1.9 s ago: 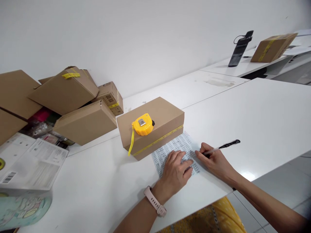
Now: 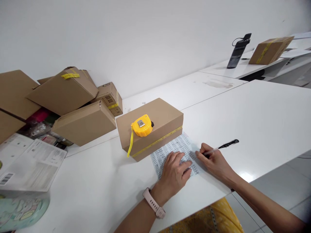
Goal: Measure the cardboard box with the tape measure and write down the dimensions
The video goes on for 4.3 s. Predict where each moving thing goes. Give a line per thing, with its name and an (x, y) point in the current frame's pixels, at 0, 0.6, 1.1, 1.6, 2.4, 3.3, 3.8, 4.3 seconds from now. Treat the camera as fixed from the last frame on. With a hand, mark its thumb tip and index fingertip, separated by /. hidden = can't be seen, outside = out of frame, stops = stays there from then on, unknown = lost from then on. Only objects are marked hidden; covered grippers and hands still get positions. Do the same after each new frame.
black and clear pen: (219, 148) (218, 147) (218, 148) (221, 147) (217, 146) (217, 153) (214, 157) (214, 157)
yellow tape measure: (142, 126) (142, 126) (142, 126) (142, 126) (142, 126) (142, 126) (142, 122) (156, 140)
left hand: (190, 169)/(192, 163) (190, 169)/(192, 163) (190, 169)/(192, 163) (189, 168)/(193, 163) (190, 169)/(193, 163) (190, 168)/(193, 162) (154, 127)/(135, 116) (158, 136)/(151, 129)
right hand: (194, 152)/(206, 158) (195, 153)/(206, 158) (194, 153)/(205, 159) (195, 151)/(203, 157) (196, 154)/(204, 158) (207, 144)/(203, 141) (219, 138)/(214, 129) (185, 125)/(178, 146)

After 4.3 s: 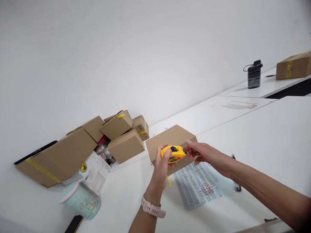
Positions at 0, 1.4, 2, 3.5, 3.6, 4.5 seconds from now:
yellow tape measure: (173, 154) (140, 155) (192, 183) (168, 186) (156, 184) (170, 175)
left hand: (171, 147)/(169, 145) (138, 148)/(140, 151) (175, 174)/(187, 175) (164, 174)/(162, 169) (155, 175)/(152, 173) (167, 166)/(166, 164)
right hand: (184, 141)/(185, 155) (180, 130)/(186, 133) (169, 121)/(169, 126) (182, 118)/(179, 117) unknown

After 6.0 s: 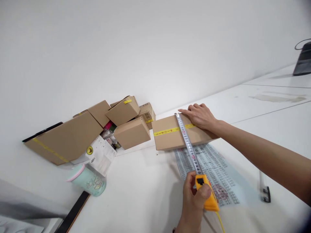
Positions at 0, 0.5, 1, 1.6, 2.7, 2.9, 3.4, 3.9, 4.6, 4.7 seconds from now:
black and clear pen: (263, 184) (263, 184) (263, 184) (263, 184) (263, 184) (263, 184) (267, 182) (291, 187) (267, 176) (265, 177)
yellow tape measure: (206, 192) (207, 210) (206, 212) (205, 209) outside (219, 215) (191, 160) (187, 160) stops
cardboard box with yellow tape stripe: (184, 131) (186, 144) (183, 142) (187, 132) stops
left hand: (208, 185)/(203, 179) (220, 223)/(204, 192) (218, 222)/(202, 190) (218, 223)/(205, 196) outside/(209, 196) outside/(200, 178) (194, 165)/(190, 150) (227, 192)/(223, 180) (230, 194)/(223, 179) (230, 194)/(223, 178)
right hand: (187, 113)/(180, 110) (194, 125)/(197, 123) (197, 138)/(199, 134) (211, 124)/(206, 122) unknown

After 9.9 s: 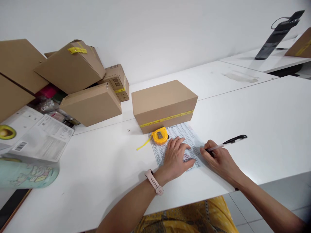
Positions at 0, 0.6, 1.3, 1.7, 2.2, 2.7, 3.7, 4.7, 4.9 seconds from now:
black and clear pen: (223, 144) (224, 143) (223, 143) (238, 144) (206, 150) stops
yellow tape measure: (160, 135) (160, 135) (160, 135) (160, 135) (161, 135) (175, 138) (107, 109) (172, 174) (178, 153)
left hand: (194, 160)/(191, 150) (194, 161)/(191, 150) (194, 160)/(191, 150) (193, 160)/(191, 150) (167, 141)/(161, 131) (178, 136)/(172, 129) (105, 101)/(106, 100) (164, 201)/(171, 161) (174, 159)/(181, 143)
right hand: (201, 149)/(207, 155) (202, 149)/(209, 154) (202, 148)/(209, 153) (207, 143)/(209, 146) (222, 143)/(211, 131) (195, 127)/(190, 142) (179, 86)/(182, 93) (167, 71)/(174, 80) (157, 81)/(165, 88)

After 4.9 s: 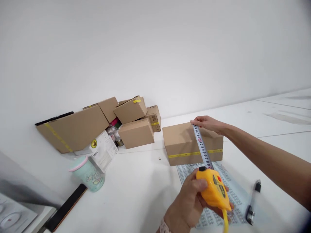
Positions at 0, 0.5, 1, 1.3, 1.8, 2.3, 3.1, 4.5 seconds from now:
yellow tape measure: (213, 188) (196, 147) (204, 157) (208, 163) (207, 164) (165, 163) (192, 191) outside
cardboard box with yellow tape stripe: (193, 143) (193, 143) (193, 143) (193, 143) (193, 143) (193, 143) (203, 144) (204, 147)
left hand: (208, 183)/(215, 176) (189, 136)/(198, 142) (198, 146)/(205, 150) (203, 151)/(209, 155) (202, 151)/(208, 155) (168, 162)/(165, 154) (198, 194)/(188, 169) outside/(222, 199)
right hand: (190, 122)/(196, 127) (190, 119)/(187, 122) (185, 124)/(184, 125) (186, 124)/(184, 125) (185, 124)/(184, 126) (231, 128)/(221, 128) (217, 126)/(212, 119) (218, 129)/(201, 124)

